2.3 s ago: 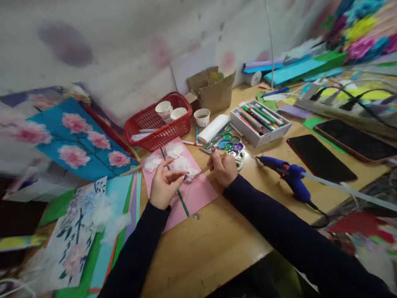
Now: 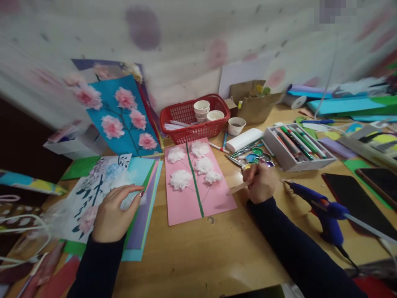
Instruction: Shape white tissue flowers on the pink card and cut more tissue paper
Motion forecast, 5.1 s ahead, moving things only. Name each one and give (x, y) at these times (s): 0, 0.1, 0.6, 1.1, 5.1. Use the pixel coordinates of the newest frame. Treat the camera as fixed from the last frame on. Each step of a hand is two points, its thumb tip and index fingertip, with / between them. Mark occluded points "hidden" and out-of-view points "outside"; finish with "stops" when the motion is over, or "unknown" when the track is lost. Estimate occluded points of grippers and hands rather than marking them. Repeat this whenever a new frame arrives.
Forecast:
wooden craft stick: (242, 185) (240, 179) (236, 175) (238, 175) (245, 166)
left hand: (138, 194)/(142, 190) (132, 196)/(136, 192) (146, 203)/(149, 198) (178, 222)/(187, 210) (114, 175)/(108, 167)
right hand: (262, 159)/(250, 179) (268, 159)/(251, 175) (255, 160)/(242, 174) (250, 161)/(237, 175) (247, 167)/(239, 159)

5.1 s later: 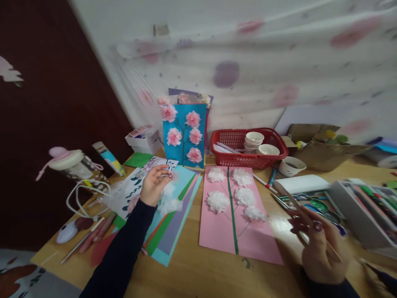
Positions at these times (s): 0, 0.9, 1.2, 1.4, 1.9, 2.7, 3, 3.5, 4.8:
wooden craft stick: (307, 219) (287, 233) (283, 230) (283, 230) (284, 231) (294, 225) (299, 224) (303, 230) (302, 231)
small white tissue piece: (173, 176) (261, 230) (258, 234) (259, 232) (261, 232) (260, 215) (268, 218) (271, 222) (265, 218)
left hand: (172, 177)/(167, 168) (256, 231)/(262, 216) (258, 228)/(263, 221) (262, 229)/(263, 220) (261, 233)/(263, 217) (251, 212)/(252, 208) (259, 217)/(263, 212) (261, 216)/(268, 203) (255, 215)/(262, 211)
right hand: (311, 221)/(299, 207) (303, 215)/(287, 231) (305, 215)/(287, 228) (305, 215)/(288, 227) (306, 214)/(291, 228) (315, 215)/(289, 223) (316, 216)/(289, 221) (318, 219)/(294, 225) (315, 221)/(293, 229)

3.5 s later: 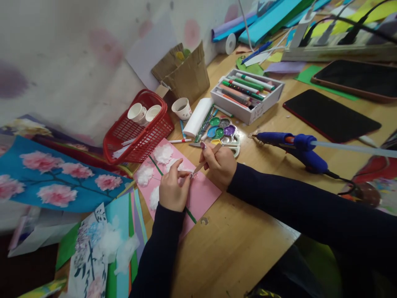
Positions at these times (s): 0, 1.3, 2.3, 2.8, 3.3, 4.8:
wooden craft stick: (204, 162) (204, 164) (202, 178) (215, 162) (192, 163) outside
left hand: (188, 176)/(183, 161) (179, 184)/(181, 174) (189, 218)/(192, 217) (80, 254)/(78, 251) (120, 232)/(150, 204) outside/(141, 285)
right hand: (202, 146)/(201, 163) (201, 150)/(202, 166) (189, 157)/(200, 177) (201, 131)/(215, 153) (196, 152)/(199, 156) outside/(195, 297)

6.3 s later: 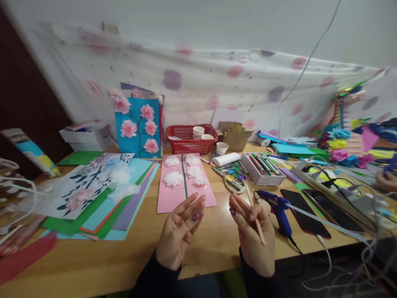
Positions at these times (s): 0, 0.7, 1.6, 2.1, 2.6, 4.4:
wooden craft stick: (256, 215) (245, 226) (245, 227) (234, 224) (230, 224) (283, 220)
left hand: (197, 213)/(195, 195) (214, 224)/(217, 231) (212, 216)/(215, 211) (213, 228)/(210, 238) (218, 230)/(220, 230) (202, 216)/(203, 207)
right hand: (236, 211)/(251, 220) (230, 234)/(239, 234) (224, 229)/(239, 236) (213, 228)/(227, 232) (218, 232)/(232, 231) (256, 224)/(271, 232)

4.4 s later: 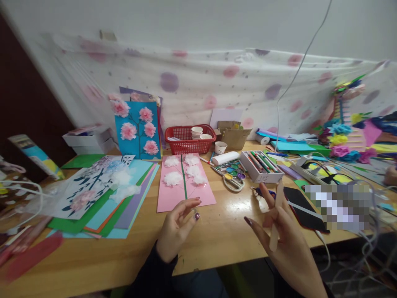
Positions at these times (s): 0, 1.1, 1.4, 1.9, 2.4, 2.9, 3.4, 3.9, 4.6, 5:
wooden craft stick: (277, 215) (252, 211) (244, 190) (229, 164) (225, 169) (219, 166) (214, 184) stops
small white tissue piece: hidden hidden hidden hidden (116, 172) (153, 172) (197, 185) (196, 191) stops
left hand: (199, 214)/(200, 205) (187, 213)/(189, 212) (126, 173)/(126, 172) (122, 175)/(122, 176) (118, 170)/(116, 171) (152, 174)/(151, 168) (194, 188)/(192, 181) (197, 188)/(197, 184) (199, 194)/(197, 185) (197, 190)/(196, 183)
right hand: (251, 220)/(265, 227) (237, 211)/(249, 223) (234, 197)/(239, 201) (218, 170)/(220, 169) (215, 175)/(217, 176) (232, 166)/(214, 169) (221, 168)/(210, 185) (218, 168)/(209, 187) (220, 168)/(214, 186) (220, 169)/(213, 186)

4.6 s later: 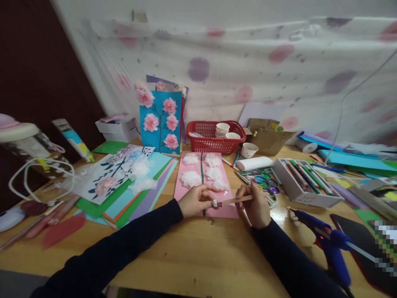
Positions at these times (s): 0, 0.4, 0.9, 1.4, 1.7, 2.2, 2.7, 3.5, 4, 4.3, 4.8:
wooden craft stick: (239, 199) (238, 199) (239, 192) (244, 190) (245, 191) (240, 191) (243, 191) (247, 191) (245, 200) (266, 195) (248, 199)
small white tissue piece: (216, 204) (217, 203) (215, 189) (226, 189) (226, 190) (224, 189) (226, 187) hidden hidden hidden hidden
left hand: (220, 206)/(218, 193) (219, 201)/(217, 191) (211, 191)/(211, 176) (220, 190)/(224, 173) (219, 189)/(224, 174) (219, 188)/(228, 174) (218, 186)/(227, 172) (230, 195)/(229, 198) (226, 209)/(230, 218) (219, 217)/(218, 223) (205, 179)/(201, 187)
right hand: (251, 180)/(241, 200) (250, 180)/(238, 199) (258, 178)/(242, 192) (253, 177)/(239, 189) (260, 178)/(242, 191) (251, 179)/(236, 192) (254, 179)/(240, 192) (264, 177)/(249, 191) (258, 178)/(246, 195) (275, 177)/(263, 193) (257, 176)/(248, 198)

